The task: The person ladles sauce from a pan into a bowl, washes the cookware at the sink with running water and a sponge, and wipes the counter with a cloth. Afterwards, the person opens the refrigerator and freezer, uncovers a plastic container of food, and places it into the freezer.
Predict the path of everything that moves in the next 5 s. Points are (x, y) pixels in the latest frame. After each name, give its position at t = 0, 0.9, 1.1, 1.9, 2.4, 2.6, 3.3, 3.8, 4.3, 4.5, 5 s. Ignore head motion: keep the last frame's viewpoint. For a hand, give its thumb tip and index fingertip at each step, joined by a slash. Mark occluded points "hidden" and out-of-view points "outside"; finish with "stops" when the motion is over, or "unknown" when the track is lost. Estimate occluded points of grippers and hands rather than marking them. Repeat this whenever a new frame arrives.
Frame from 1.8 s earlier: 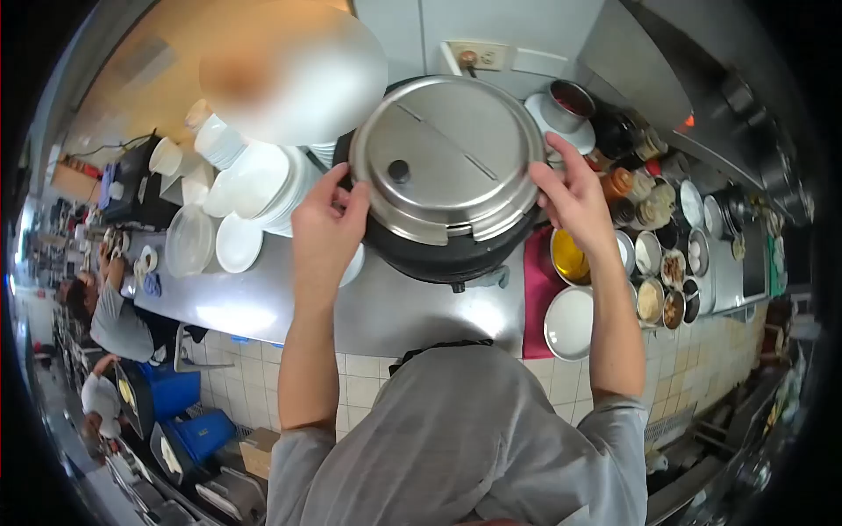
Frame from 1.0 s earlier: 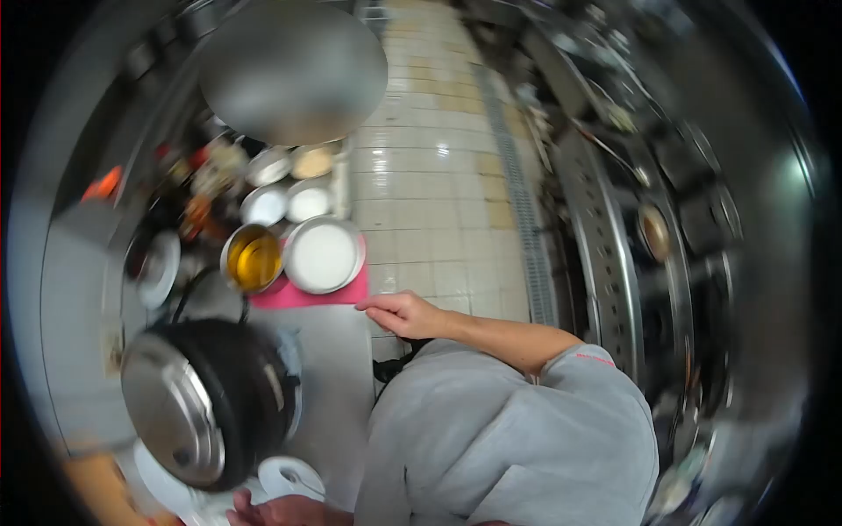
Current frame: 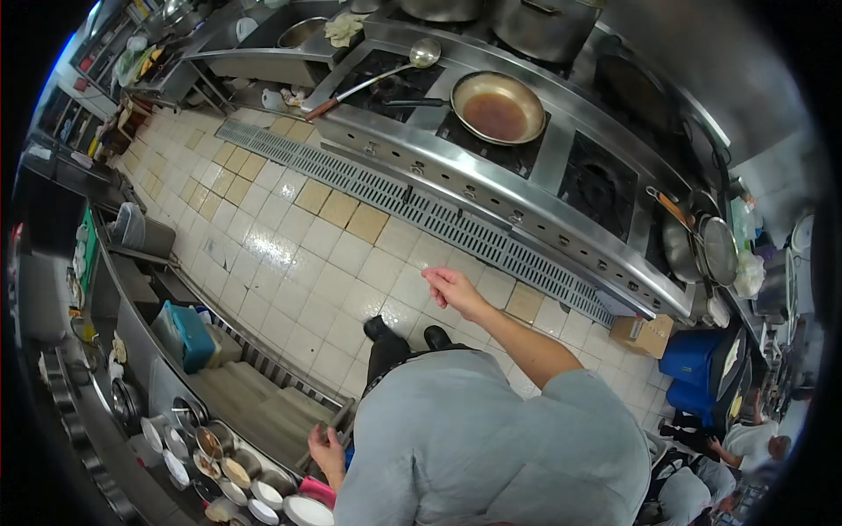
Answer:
long steel ladle with wooden handle: (379, 78) (379, 78) (379, 78) (369, 81) (373, 78) (385, 78) (265, 107) (221, 153) (223, 141) (263, 135) (264, 112)
metal bowl of white slurry: (308, 512) (308, 512) (308, 512) (308, 512) (308, 512) (308, 512) (308, 512) (310, 514) (280, 495) (249, 461) (174, 304)
left hand: (325, 429)/(314, 424) (214, 301)/(215, 303) (232, 338)/(234, 341) (301, 340)/(307, 348) (289, 326)/(293, 334) (274, 318)/(278, 328) (303, 490)/(319, 479) (315, 503)/(322, 509) (289, 486)/(295, 492) (261, 458)/(263, 464) (183, 308)/(185, 310)
right hand: (430, 274)/(423, 278) (332, 110)/(334, 114) (338, 95)/(341, 99) (309, 104)/(301, 115) (349, 78)/(330, 86) (355, 74)/(346, 79) (250, 131)/(258, 132) (223, 170)/(231, 166) (231, 158)/(236, 156) (242, 150)/(246, 151) (264, 121)/(266, 120)

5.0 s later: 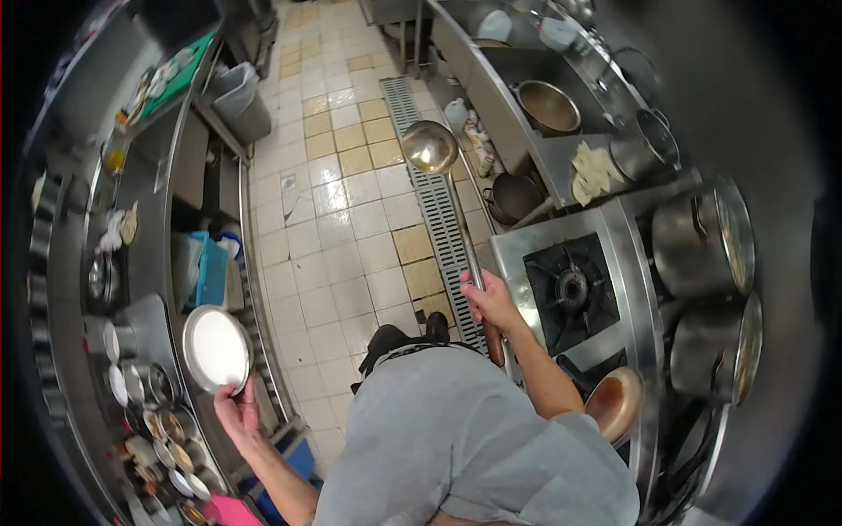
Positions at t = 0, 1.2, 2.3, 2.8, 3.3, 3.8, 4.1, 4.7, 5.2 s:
long steel ladle with wooden handle: (464, 230) (601, 470) (627, 461) (629, 464) (628, 476) (627, 484) (627, 480) (627, 473) (624, 471)
metal bowl of white slurry: (217, 350) (593, 351) (660, 409) (660, 410) (658, 414) (658, 425) (661, 424) (664, 415) (656, 408)
left hand: (230, 385)/(227, 368) (567, 357)/(574, 335) (643, 408)/(655, 384) (643, 408)/(653, 387) (639, 410)/(651, 389) (640, 424)/(656, 402) (643, 423)/(657, 400) (646, 411)/(659, 394) (638, 408)/(652, 384)
right hand: (463, 286)/(464, 280) (535, 496)/(552, 485) (572, 490)/(581, 486) (571, 494)/(579, 487) (573, 507)/(582, 499) (561, 523)/(576, 518) (570, 514)/(587, 510) (570, 499)/(575, 496) (565, 504)/(573, 501)

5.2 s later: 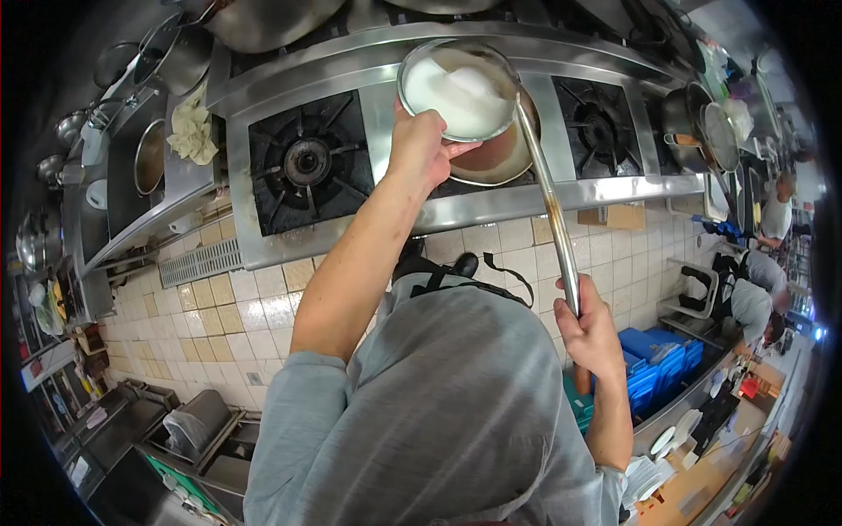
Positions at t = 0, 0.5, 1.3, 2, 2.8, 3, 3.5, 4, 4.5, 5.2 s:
long steel ladle with wooden handle: (550, 200) (537, 191) (547, 208) (546, 193) (547, 195) (549, 201) (554, 205) (560, 199) (549, 197) (558, 184)
left hand: (445, 128)/(422, 84) (443, 134)/(417, 91) (442, 137)/(430, 100) stops
right hand: (559, 306)/(565, 286) (549, 280)/(556, 268) (551, 311)/(555, 300) (554, 287)/(558, 274) (559, 277)/(563, 295) (562, 282)/(561, 299) (563, 292)/(559, 306) (571, 288)/(580, 281) (557, 285)/(559, 289) (568, 286)/(573, 279)

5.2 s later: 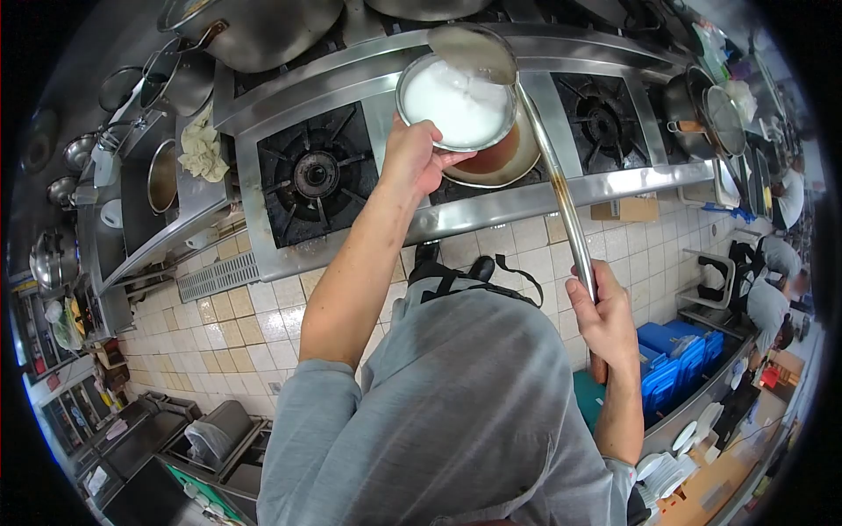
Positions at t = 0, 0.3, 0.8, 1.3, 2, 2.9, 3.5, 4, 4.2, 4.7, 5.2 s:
long steel ladle with wooden handle: (556, 181) (548, 189) (550, 199) (553, 192) (542, 203) (534, 197) (533, 203) (513, 206) (524, 199) (542, 205) (505, 211)
metal bowl of white slurry: (457, 101) (455, 100) (452, 103) (449, 107) (416, 104) (423, 91) (443, 87) (430, 76) stops
left hand: (439, 137)/(426, 101) (438, 136)/(424, 102) (436, 139)/(421, 102) (431, 140)/(417, 102) (393, 135)/(385, 100) (399, 118)/(391, 82) (421, 111)/(410, 73) (409, 104)/(400, 69) (406, 103)/(399, 66) stops
right hand: (572, 283)/(578, 275) (566, 282)/(575, 273) (570, 290)/(563, 291) (566, 298)/(564, 291) (538, 247)/(539, 256) (528, 251)/(526, 249) (529, 255)/(530, 256) (524, 254)/(514, 252) (526, 257)/(520, 251) (537, 259)/(539, 257) (515, 257)/(505, 254)

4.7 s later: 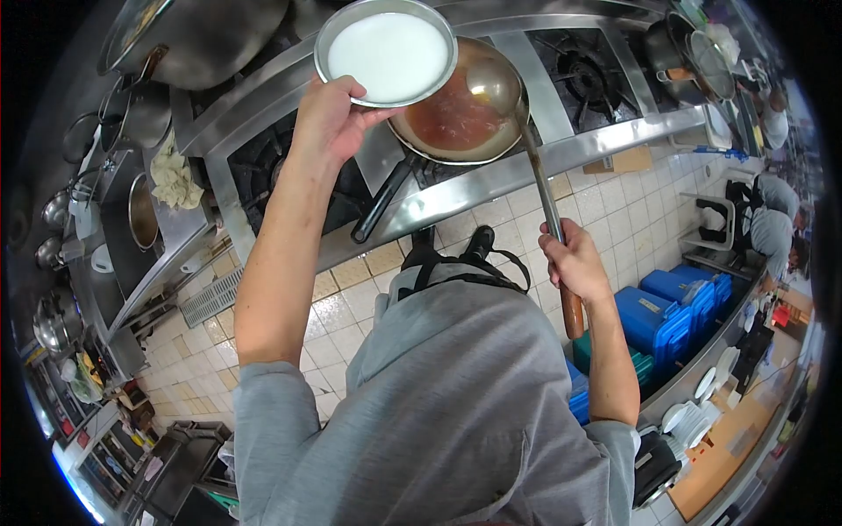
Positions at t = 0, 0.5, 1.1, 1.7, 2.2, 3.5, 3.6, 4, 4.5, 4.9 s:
long steel ladle with wooden handle: (539, 178) (502, 192) (538, 176) (506, 179) (545, 165) (530, 180) (521, 183) (503, 181) (541, 163) (509, 188)
metal bowl of white slurry: (385, 53) (387, 58) (406, 56) (385, 49) (376, 50) (406, 50) (406, 49) (394, 42) stops
left hand: (365, 90)/(357, 55) (368, 95)/(356, 55) (385, 90)/(368, 44) (366, 88)/(353, 50) (360, 88)/(348, 47) (387, 86)/(361, 40) (387, 85)/(366, 38) (377, 80)/(362, 41) stops
right hand: (543, 237)/(543, 233) (520, 242)/(508, 238) (540, 235)/(539, 232) (519, 235)/(510, 230) (547, 224)/(548, 221) (537, 241)/(534, 236) (529, 245)/(525, 240) (520, 233)/(509, 229) (545, 225)/(543, 218) (531, 251)/(521, 243)

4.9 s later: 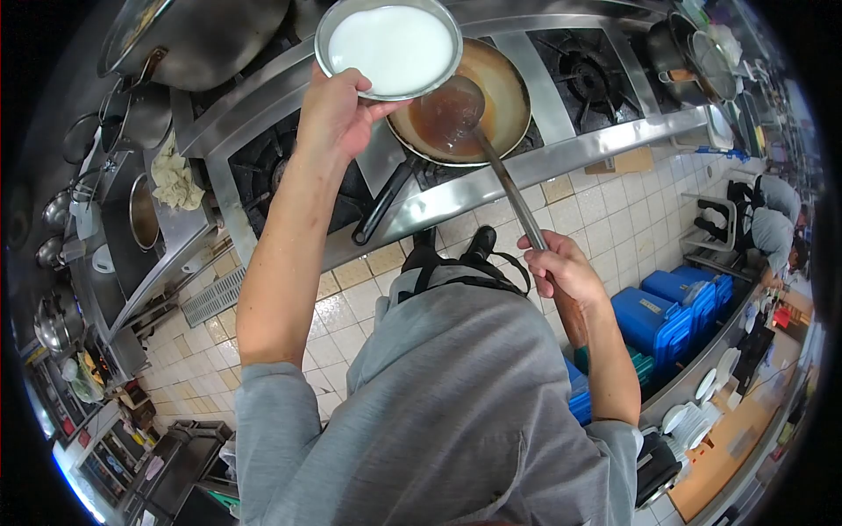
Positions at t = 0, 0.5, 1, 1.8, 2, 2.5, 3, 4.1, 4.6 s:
long steel ladle with wooden handle: (510, 191) (526, 174) (538, 182) (536, 171) (547, 170) (512, 189) (534, 167) (505, 177) (548, 158)
metal bowl of white slurry: (388, 46) (385, 49) (392, 46) (398, 46) (409, 43) (410, 38) (367, 47) (332, 66) (279, 180)
left hand: (372, 84)/(360, 41) (369, 86)/(357, 48) (376, 82)/(365, 43) (382, 82)/(363, 39) (393, 77)/(373, 34) (394, 74)/(379, 33) (349, 87)/(334, 45) (312, 115)/(307, 78) (273, 243)/(265, 204)
right hand: (532, 255)/(522, 246) (536, 244)/(527, 231) (542, 244)/(538, 236) (540, 239)/(535, 229) (548, 235)/(544, 227) (525, 241)/(515, 234) (542, 237)/(538, 228) (518, 251)/(511, 239) (571, 262)/(569, 244)

